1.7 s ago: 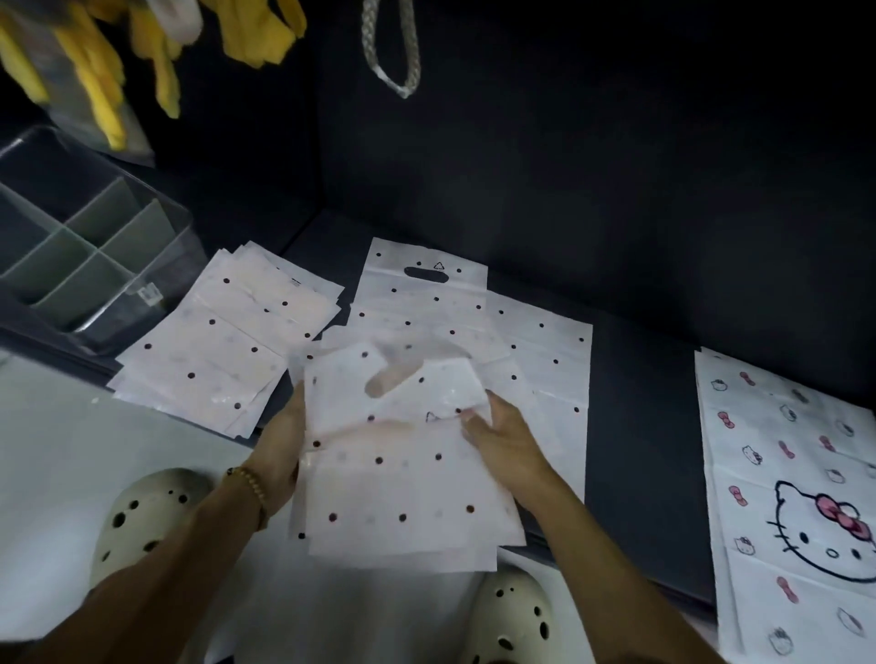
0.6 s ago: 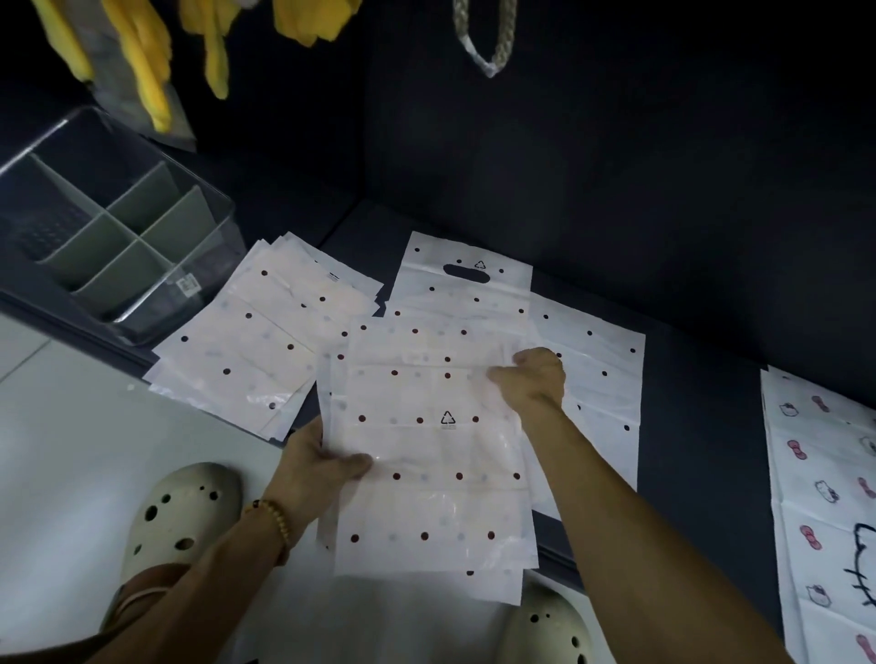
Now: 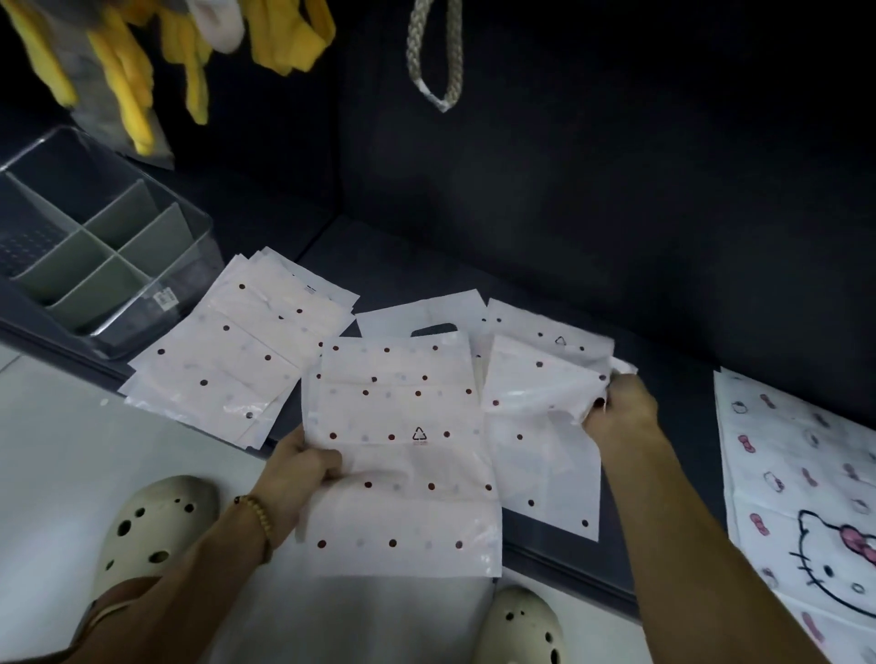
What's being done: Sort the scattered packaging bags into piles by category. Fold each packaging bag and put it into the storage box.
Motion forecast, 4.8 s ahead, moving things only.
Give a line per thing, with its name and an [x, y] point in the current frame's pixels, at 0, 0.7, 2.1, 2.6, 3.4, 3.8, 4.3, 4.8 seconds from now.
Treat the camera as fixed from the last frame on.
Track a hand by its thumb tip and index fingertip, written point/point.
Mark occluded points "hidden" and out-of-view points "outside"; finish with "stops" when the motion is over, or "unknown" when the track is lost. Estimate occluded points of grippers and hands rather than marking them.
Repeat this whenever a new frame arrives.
stack of large polka-dot bags: [404, 459] [423, 480] [515, 437] [576, 429] [614, 451] stops
large polka-dot bag with handle: [547, 404] [434, 490] hidden hidden hidden hidden hidden hidden
stack of small polka-dot bags: [239, 349] [239, 349] [239, 349] [239, 349] [239, 349] [276, 348] [314, 343] [406, 355]
left hand: [335, 468]/[348, 442] [368, 458]/[371, 435] [496, 397]/[469, 366] [526, 419]/[516, 383] [387, 384]/[388, 376] [233, 379]/[180, 338] [289, 391]/[266, 333] [273, 336]/[270, 312]
right hand: [593, 382]/[588, 363] [532, 408]/[556, 404] [556, 418]/[565, 417] [641, 434]/[648, 400] [474, 377]/[489, 359] [278, 328]/[316, 335] [328, 335]/[323, 332] [421, 330]/[474, 306]

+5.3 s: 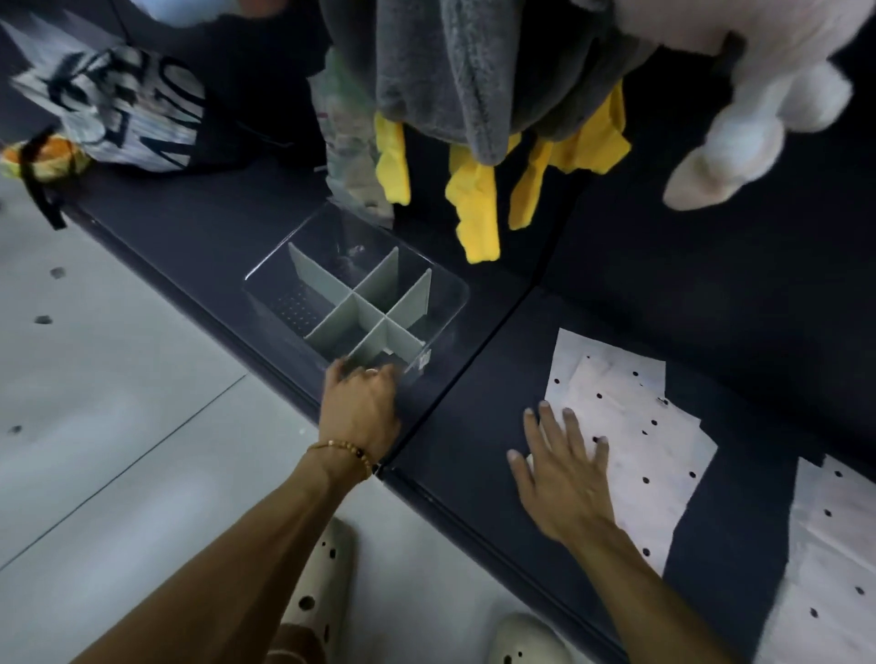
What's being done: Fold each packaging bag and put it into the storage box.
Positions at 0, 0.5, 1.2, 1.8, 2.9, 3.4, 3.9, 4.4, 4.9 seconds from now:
clear storage box with green dividers: [359, 301] [448, 321] [462, 327] stops
small polka-dot bag: hidden hidden [720, 485] [549, 494] [519, 493] [520, 493] [522, 493] [525, 495] [524, 487]
left hand: [380, 395]/[393, 382] [567, 385]/[549, 372] [665, 506]/[661, 465] [536, 529]/[538, 517] [475, 468]/[445, 462] [502, 526]/[514, 497] [501, 525]/[508, 493] [509, 540]/[512, 497] [495, 489]/[492, 491]
right hand: [516, 448]/[531, 408] [619, 484]/[646, 432] [738, 539]/[719, 524] [595, 571]/[580, 527] [572, 479]/[586, 497] [579, 486]/[592, 491] [592, 545]/[584, 518] [563, 535]/[560, 505] [565, 505]/[574, 509]

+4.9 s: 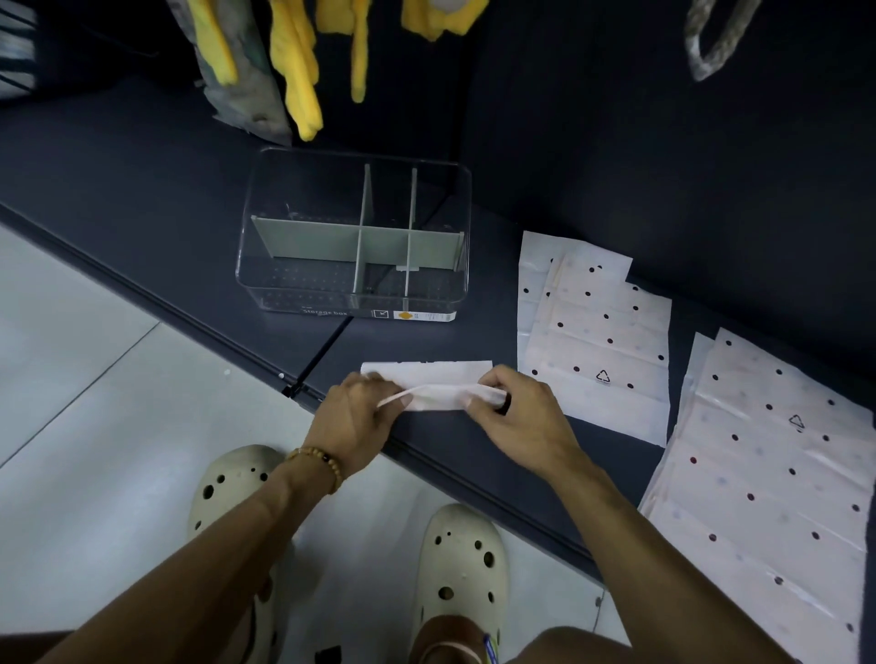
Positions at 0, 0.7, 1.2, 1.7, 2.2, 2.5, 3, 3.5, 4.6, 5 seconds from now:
small polka-dot bag: [431, 387] [423, 392] [431, 391] [433, 392] [428, 394] [428, 380] [431, 384] [439, 392] [439, 396] [445, 403]
left hand: [402, 393]/[403, 397] [374, 373]/[361, 354] [374, 399]/[377, 379] [376, 402]/[376, 380] [387, 442]/[401, 422] [423, 411]/[398, 422] [421, 376]/[409, 396] [420, 401]/[422, 391] [408, 389]/[419, 361] [435, 381]/[439, 371]
right hand: [469, 398]/[478, 401] [485, 378]/[485, 381] [392, 417]/[404, 372] [474, 429]/[493, 372] [456, 435]/[446, 401] [441, 405]/[434, 411] [456, 380]/[447, 394] [463, 369]/[470, 363] [468, 417]/[478, 388] [467, 419]/[477, 385]

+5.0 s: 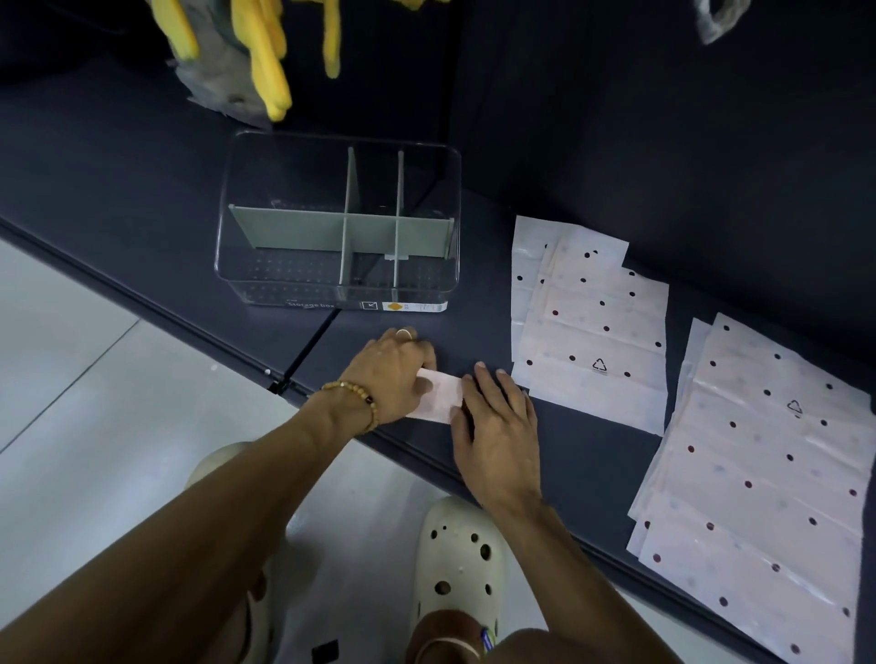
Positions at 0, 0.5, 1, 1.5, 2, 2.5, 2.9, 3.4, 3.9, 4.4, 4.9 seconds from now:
small polka-dot bag: [438, 396] [398, 266] [363, 258] [372, 265] stops
small polka-dot bag: hidden hidden hidden hidden [597, 352] [573, 350] [456, 386] [449, 398] stops
left hand: [427, 375]/[431, 364] [332, 283]/[321, 263] [334, 290]/[335, 285] [400, 298]/[409, 292] [581, 381]/[582, 366] [529, 376]/[536, 370] [398, 395]/[398, 410] [399, 391]/[375, 416] [404, 380]/[377, 390] [417, 423]/[430, 387] [414, 421]/[426, 385]
right hand: [461, 413]/[471, 378] [416, 270]/[405, 274] [345, 269]/[349, 285] [524, 311]/[507, 314] [623, 401]/[618, 398] [589, 403]/[600, 381] [481, 421]/[472, 425] [510, 406]/[509, 421] [506, 384]/[513, 400] [509, 387]/[522, 397] [482, 432]/[477, 389]

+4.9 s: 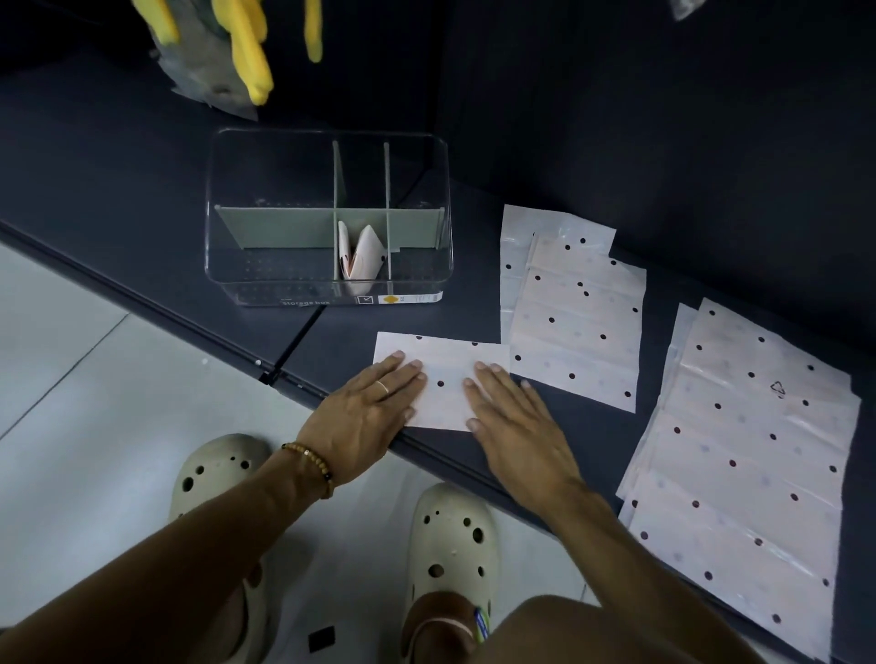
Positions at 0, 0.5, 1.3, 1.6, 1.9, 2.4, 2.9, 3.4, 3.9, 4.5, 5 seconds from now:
small polka-dot bag: [441, 382] [442, 376] [438, 390] [442, 391] [444, 388] [438, 392] [437, 386] [443, 391] [456, 390] [472, 390] [461, 386]
left hand: [406, 408]/[417, 372] [418, 424]/[424, 383] [387, 368]/[373, 381] [380, 389]/[405, 355] [381, 415]/[406, 370] [382, 457]/[395, 406] [432, 412]/[415, 417] [431, 394]/[424, 401] [435, 405]/[437, 391] [460, 405]/[481, 376] [436, 375]/[442, 345]
right hand: [473, 417]/[467, 376] [483, 412]/[484, 413] [486, 371]/[491, 374] [481, 366]/[496, 371] [389, 423]/[405, 368] [472, 436]/[473, 386] [443, 409]/[438, 412] [461, 398]/[475, 377] [484, 376]/[484, 365] [467, 434]/[488, 383] [464, 434]/[488, 383]

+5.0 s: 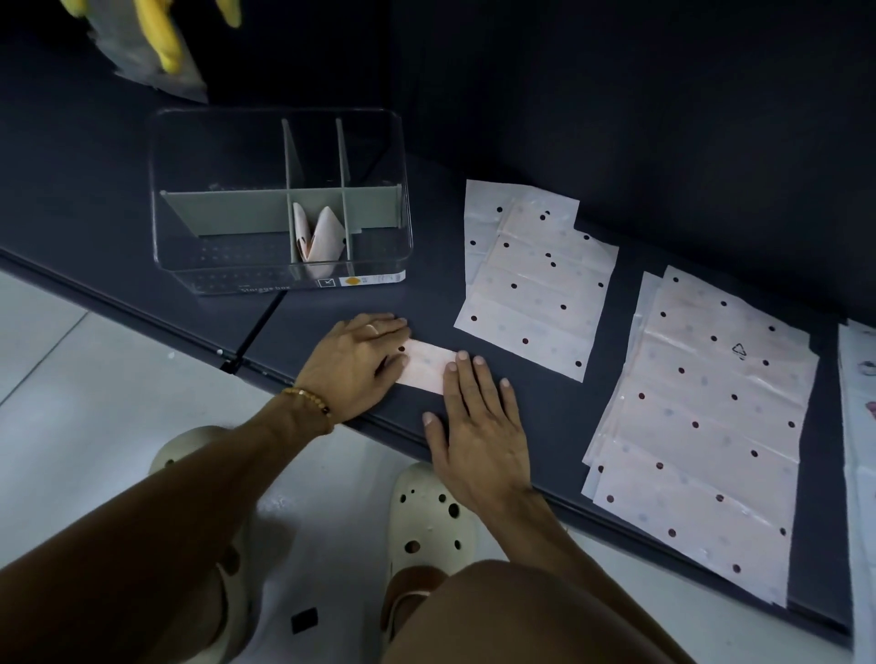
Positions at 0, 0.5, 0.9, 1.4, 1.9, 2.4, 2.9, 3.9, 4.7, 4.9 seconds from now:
small polka-dot bag: [428, 366] [404, 353] [370, 232] [339, 223] [333, 231] stops
small polka-dot bag: hidden hidden hidden hidden hidden [542, 302] [523, 292] [417, 374] [412, 373] [409, 374]
left hand: [401, 355]/[407, 325] [406, 344]/[404, 340] [302, 228]/[288, 230] [290, 234]/[288, 230] [310, 241]/[319, 234] [499, 332]/[505, 294] [487, 323]/[494, 321] [377, 360]/[347, 384] [378, 397]/[389, 352] [385, 404]/[393, 376]
right hand: [431, 412]/[454, 360] [428, 340]/[421, 330] [390, 242]/[383, 240] [352, 222]/[351, 228] [427, 248]/[412, 254] [550, 347]/[549, 333] [540, 344]/[551, 318] [476, 369]/[485, 395] [464, 349]/[476, 362] [466, 357]/[484, 348]

